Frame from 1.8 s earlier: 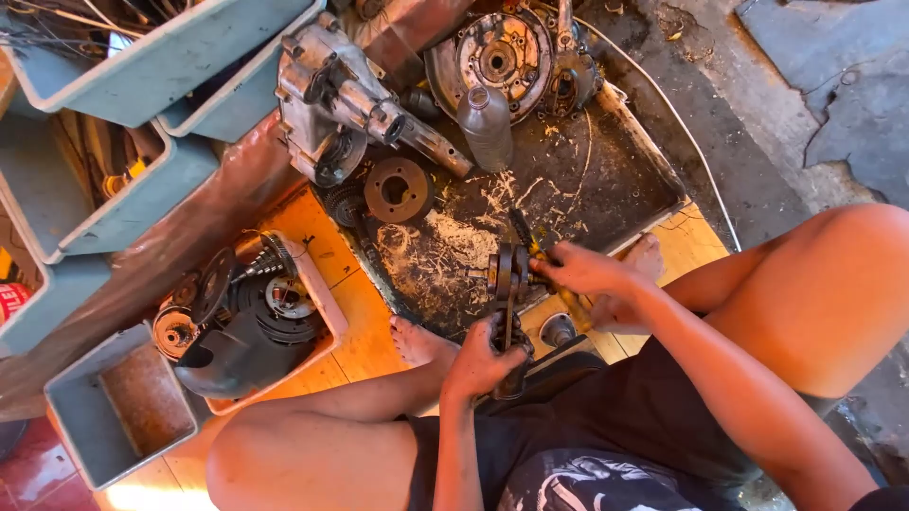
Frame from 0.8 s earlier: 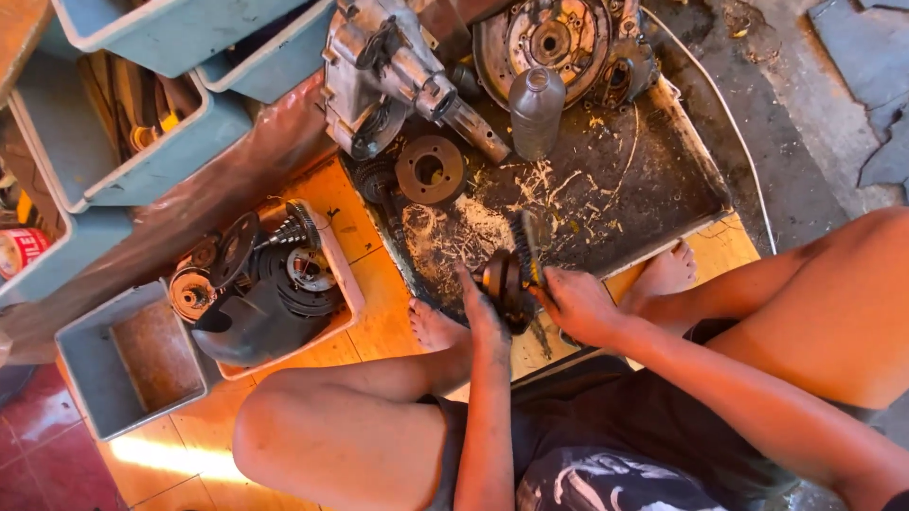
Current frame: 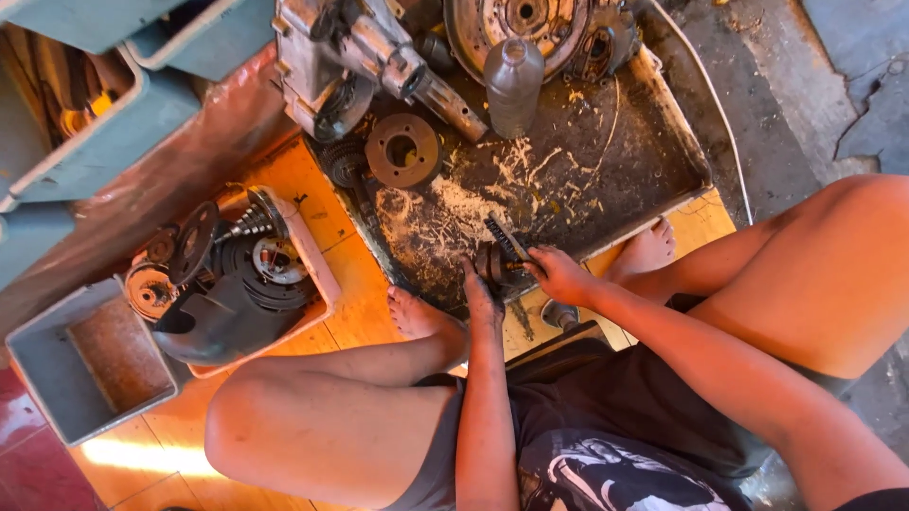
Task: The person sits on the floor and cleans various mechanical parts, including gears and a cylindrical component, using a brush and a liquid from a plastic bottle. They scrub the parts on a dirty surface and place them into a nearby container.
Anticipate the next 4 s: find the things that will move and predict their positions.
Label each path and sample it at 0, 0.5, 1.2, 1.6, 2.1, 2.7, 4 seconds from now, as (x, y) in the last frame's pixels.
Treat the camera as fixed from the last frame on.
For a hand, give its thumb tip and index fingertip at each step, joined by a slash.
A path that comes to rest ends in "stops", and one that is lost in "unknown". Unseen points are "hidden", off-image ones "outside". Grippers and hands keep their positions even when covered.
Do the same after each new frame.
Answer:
left hand: (464, 249)/(491, 251) (460, 252)/(466, 261) (470, 237)/(479, 242) (466, 238)/(468, 253) (463, 244)/(462, 254) (464, 244)/(472, 252) (478, 242)/(482, 248)
right hand: (527, 263)/(528, 247) (530, 269)/(528, 264) (530, 272)/(513, 256) (543, 259)/(541, 256) (522, 271)/(523, 268) (531, 255)/(531, 252) (527, 289)/(532, 292)

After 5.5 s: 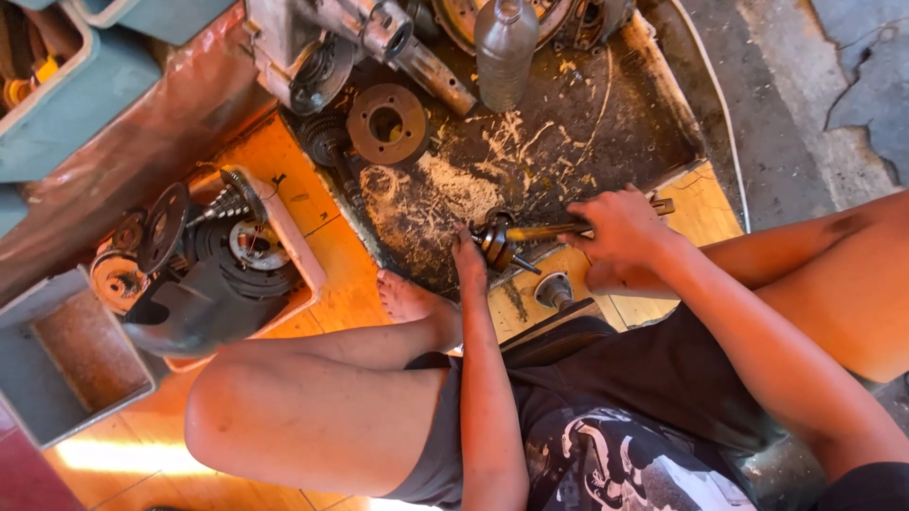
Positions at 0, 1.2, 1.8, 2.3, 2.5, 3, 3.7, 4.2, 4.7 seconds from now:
dark metal crankshaft assembly: (496, 243) (479, 272) (482, 273) (480, 267) (480, 270) (479, 265) (476, 269) (477, 268) (487, 268)
yellow-handled wire brush: (565, 229) (501, 285) (495, 285) (496, 258) (499, 277) (489, 257) (486, 259) (492, 274) (505, 253)
left hand: (459, 222)/(460, 235) (444, 257)/(449, 265) (450, 252)/(455, 264) (448, 246)/(461, 258) (445, 254)/(452, 259) (445, 256)/(454, 258) (442, 251)/(456, 258) (442, 249)/(445, 265) (427, 263)/(384, 277)
right hand: (566, 240)/(574, 213) (506, 297)/(514, 309) (491, 301)/(499, 313) (496, 271)/(497, 272) (503, 278)/(515, 298) (491, 273)/(493, 282) (492, 271)/(496, 278) (500, 279)/(505, 283) (509, 255)/(515, 255)

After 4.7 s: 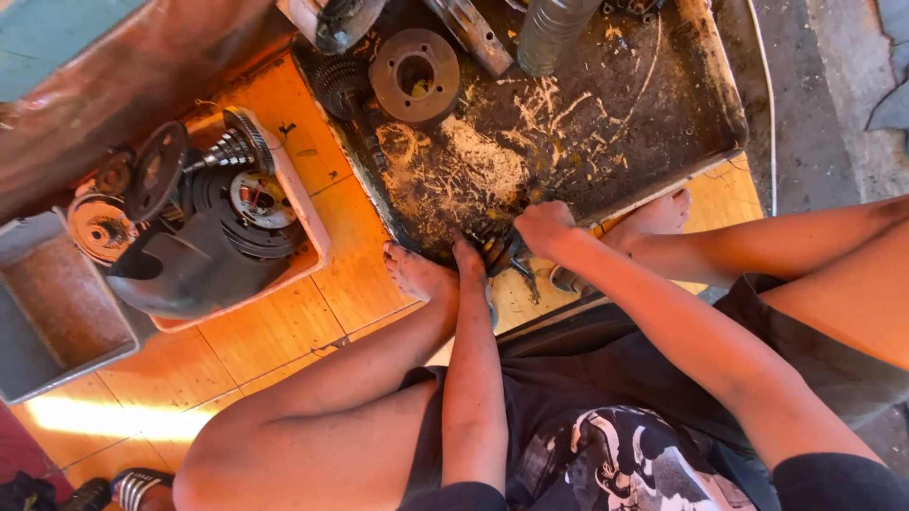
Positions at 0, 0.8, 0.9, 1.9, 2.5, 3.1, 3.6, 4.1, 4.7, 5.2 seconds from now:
yellow-handled wire brush: (523, 231) (514, 251) (516, 250) (514, 250) (504, 227) (519, 245) (512, 230) (519, 235) (505, 239) (517, 227)
left hand: (434, 235)/(387, 246) (465, 218)/(469, 231) (464, 221)/(468, 231) (464, 217)/(467, 231) (471, 216)/(470, 230) (477, 215)/(472, 226) (468, 219)/(467, 230) (471, 219)/(472, 228) (471, 222)/(465, 227) (475, 221)/(464, 227)
right hand: (528, 234)/(533, 234) (523, 255)/(526, 266) (522, 259)/(526, 272) (523, 264)/(528, 269) (509, 242)/(510, 252) (531, 266)/(535, 276) (517, 255)/(517, 262) (522, 259)/(524, 264) (510, 243)/(515, 255) (520, 247)/(520, 247)

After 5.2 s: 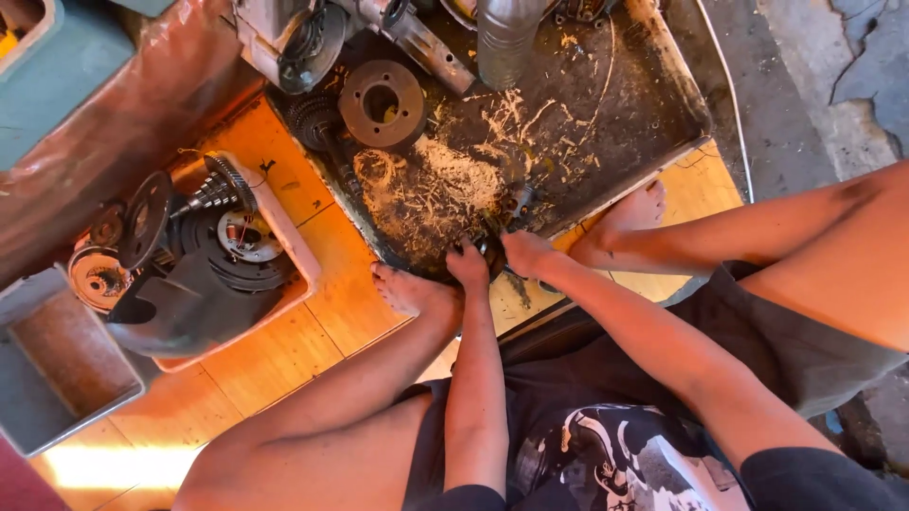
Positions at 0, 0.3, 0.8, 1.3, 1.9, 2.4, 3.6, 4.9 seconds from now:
yellow-handled wire brush: (503, 234) (500, 243) (501, 236) (508, 252) (516, 244) (523, 259) (520, 221) (498, 249)
right hand: (507, 254)/(508, 254) (511, 261)/(507, 258) (504, 253)/(505, 261) (519, 270)/(517, 260) (522, 267)/(530, 272) (528, 259)/(532, 272) (541, 230)/(538, 227) (501, 255)/(503, 265)

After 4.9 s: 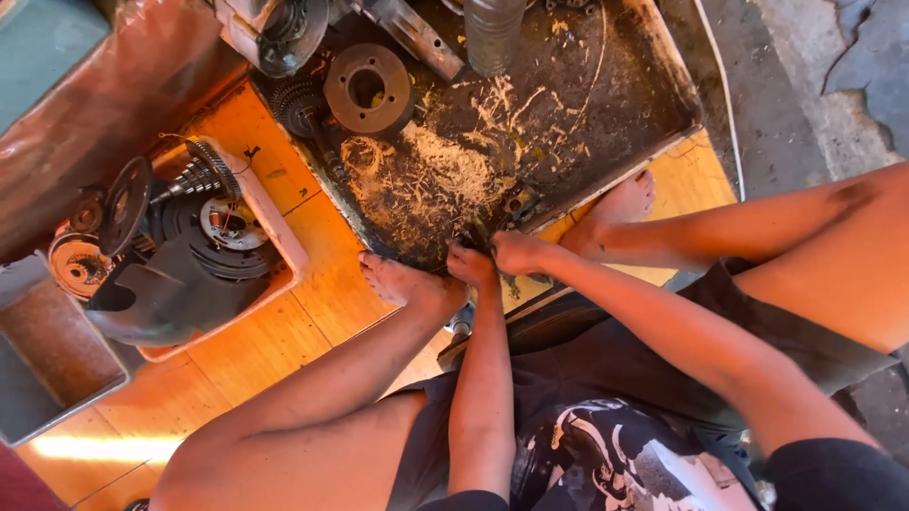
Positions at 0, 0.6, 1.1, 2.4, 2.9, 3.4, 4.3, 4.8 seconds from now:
yellow-handled wire brush: (491, 246) (497, 239) (495, 262) (533, 252) (542, 240) (537, 236) (524, 255) (540, 238)
left hand: (450, 241)/(464, 236) (458, 237)/(462, 250) (447, 243)/(455, 253) (450, 233)/(455, 242) (450, 234)/(463, 238) (457, 229)/(469, 230) (448, 232)/(458, 234) (456, 223)/(452, 237)
right hand: (494, 252)/(496, 262) (498, 250)/(500, 250) (497, 275)/(499, 284) (545, 267)/(553, 262) (559, 249)/(565, 237) (560, 248)/(573, 233) (525, 258)/(541, 251) (553, 259)/(563, 237)

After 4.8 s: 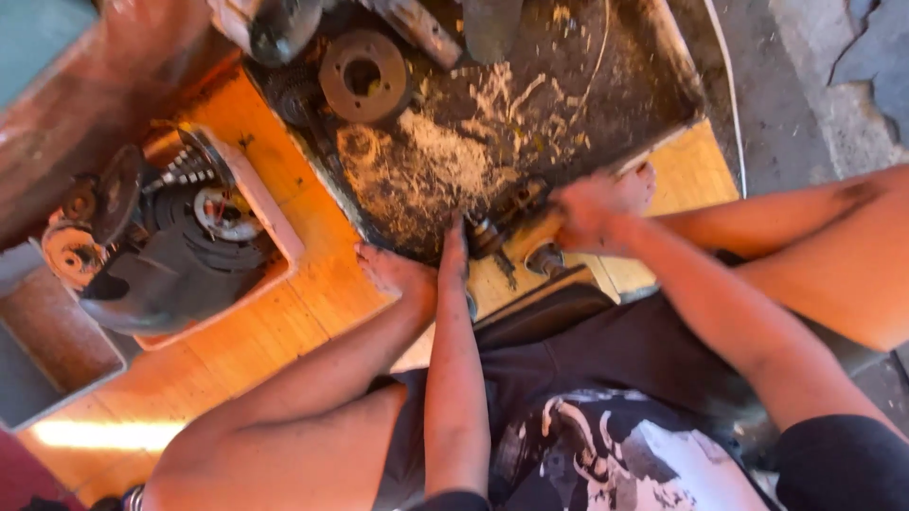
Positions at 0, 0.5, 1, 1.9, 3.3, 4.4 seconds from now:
dark metal crankshaft assembly: (484, 236) (482, 233) (487, 235) (495, 230) (534, 205) (506, 218)
yellow-handled wire brush: (541, 221) (535, 211) (527, 230) (566, 197) (572, 185) (537, 203)
left hand: (456, 206)/(452, 221) (468, 213)/(458, 215) (483, 207)/(469, 214) (502, 264)/(483, 223) (535, 155)/(520, 175) (483, 194)/(509, 198)
right hand: (554, 243)/(564, 222) (561, 240)/(574, 220) (545, 238)/(558, 237) (576, 192)/(588, 188) (581, 201)/(597, 214) (546, 213)/(562, 220)

